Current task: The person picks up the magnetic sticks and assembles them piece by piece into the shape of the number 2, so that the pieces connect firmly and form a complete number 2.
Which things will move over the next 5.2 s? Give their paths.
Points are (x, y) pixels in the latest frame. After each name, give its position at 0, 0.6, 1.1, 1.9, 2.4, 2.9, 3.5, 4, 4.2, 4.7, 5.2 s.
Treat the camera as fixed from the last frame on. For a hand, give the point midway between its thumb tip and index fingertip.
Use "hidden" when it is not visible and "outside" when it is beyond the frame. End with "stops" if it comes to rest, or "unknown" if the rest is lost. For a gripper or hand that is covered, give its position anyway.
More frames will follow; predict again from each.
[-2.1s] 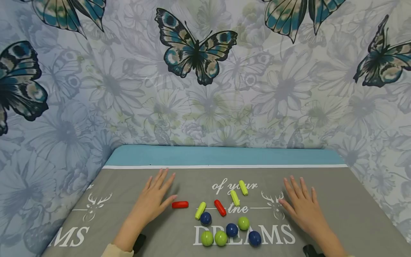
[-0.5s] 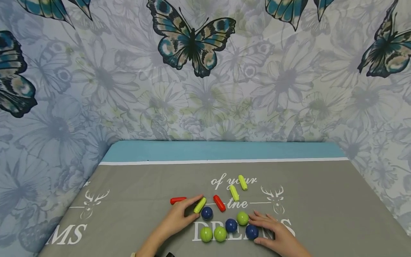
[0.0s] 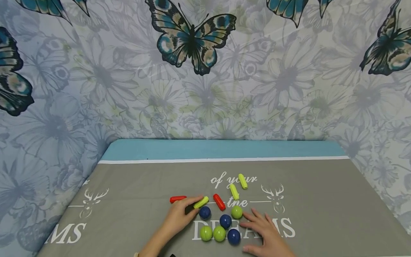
yellow-green magnetic stick: (201, 203) (202, 202) (199, 195) (218, 212) (222, 217) (227, 221) (237, 214) (239, 213) stops
dark blue magnetic ball: (234, 237) (230, 240) (233, 234) (239, 217) (238, 217) (243, 221) (253, 216) stops
left hand: (196, 204) (195, 203) (192, 197) (210, 212) (214, 216) (218, 220) (213, 214) (216, 216) (216, 216) (217, 216) (216, 212)
right hand: (234, 235) (221, 239) (224, 234) (230, 217) (229, 216) (226, 220) (236, 215) stops

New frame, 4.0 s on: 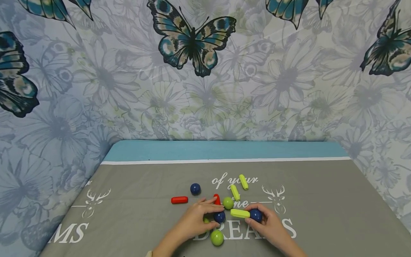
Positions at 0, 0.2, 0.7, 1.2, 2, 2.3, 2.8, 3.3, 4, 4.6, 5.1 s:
yellow-green magnetic stick: (240, 213) (240, 213) (241, 213) (241, 213) (238, 210) (236, 210) (231, 209) (227, 208) (225, 208) (224, 207) (222, 205)
yellow-green magnetic stick: (244, 182) (244, 182) (244, 182) (244, 182) (244, 182) (244, 182) (244, 182) (244, 182) (244, 182) (249, 184) (251, 218)
dark blue magnetic ball: (256, 216) (256, 215) (256, 216) (256, 215) (253, 212) (251, 211) (247, 210) (242, 209) (240, 208) (240, 207) (238, 204)
dark blue magnetic ball: (220, 217) (220, 216) (220, 216) (220, 212) (219, 208) (219, 209) (215, 209) (211, 209) (209, 208) (209, 208) (206, 206)
left hand: (217, 216) (217, 216) (218, 216) (217, 213) (216, 208) (216, 208) (220, 208) (222, 209) (220, 208) (218, 208) (217, 205)
right hand: (239, 213) (239, 214) (239, 213) (239, 213) (236, 211) (235, 211) (231, 209) (226, 208) (241, 176) (242, 184) (242, 209)

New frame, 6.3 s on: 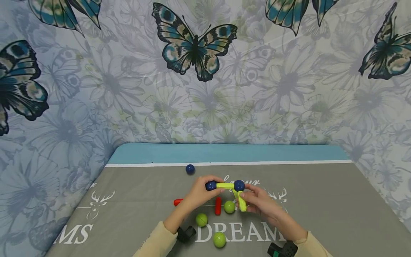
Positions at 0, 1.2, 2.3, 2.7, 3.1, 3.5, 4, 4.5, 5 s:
yellow-green magnetic stick: (225, 186) (227, 172) stops
yellow-green magnetic stick: (241, 201) (240, 182) stops
dark blue magnetic ball: (239, 186) (238, 172) stops
dark blue magnetic ball: (211, 186) (216, 172) stops
dark blue magnetic ball: (190, 169) (190, 169) (190, 169) (190, 170) (192, 168) (222, 183) (237, 189) (239, 190) (242, 191)
left hand: (219, 187) (219, 173) (193, 160) (188, 169) (190, 167) (218, 183) (233, 189) (234, 190) (228, 184)
right hand: (235, 189) (234, 173) stops

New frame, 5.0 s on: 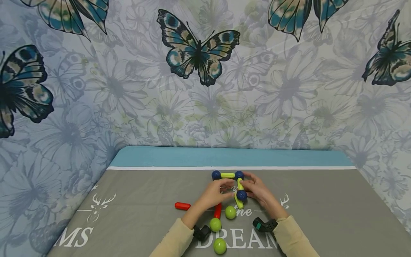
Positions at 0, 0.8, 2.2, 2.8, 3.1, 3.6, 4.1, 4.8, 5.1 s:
yellow-green magnetic stick: (239, 202) (240, 204) (231, 195) stops
green magnetic ball: (216, 225) (216, 225) (216, 225) (216, 225) (216, 225) (216, 225) (216, 225) (225, 227) (226, 227)
left hand: (230, 188) (232, 201) (222, 196) (222, 196) (221, 195) (220, 195) (212, 219) (222, 229) (223, 226)
right hand: (237, 177) (238, 177) (239, 177) (237, 189) (229, 197) stops

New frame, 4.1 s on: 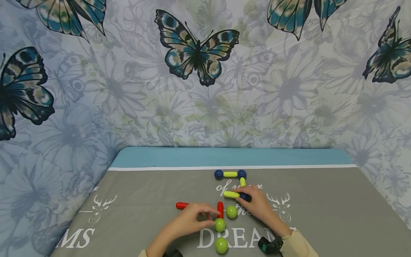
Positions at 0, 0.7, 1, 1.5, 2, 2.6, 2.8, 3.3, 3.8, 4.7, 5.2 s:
green magnetic ball: (220, 225) (225, 227) (226, 228) (217, 196) (218, 194) stops
left hand: (212, 219) (223, 229) (223, 226) (213, 195) (214, 192) (215, 194) (215, 193) (214, 193) (211, 215) (214, 207) (214, 206)
right hand: (229, 195) (229, 194) (229, 195) (229, 194) (229, 195) (229, 194) (223, 194) (220, 194) stops

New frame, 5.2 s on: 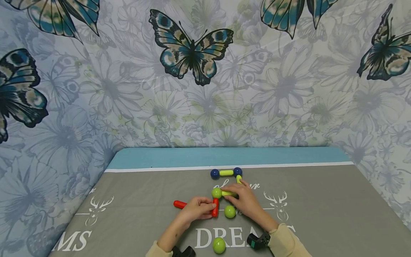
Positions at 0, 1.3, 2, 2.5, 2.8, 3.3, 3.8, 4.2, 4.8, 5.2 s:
green magnetic ball: (230, 212) (230, 212) (225, 226) (219, 225) stops
right hand: (217, 193) (220, 194) (218, 224) (214, 223) (213, 222) (214, 220) (223, 201) (212, 189) (216, 193) (216, 192)

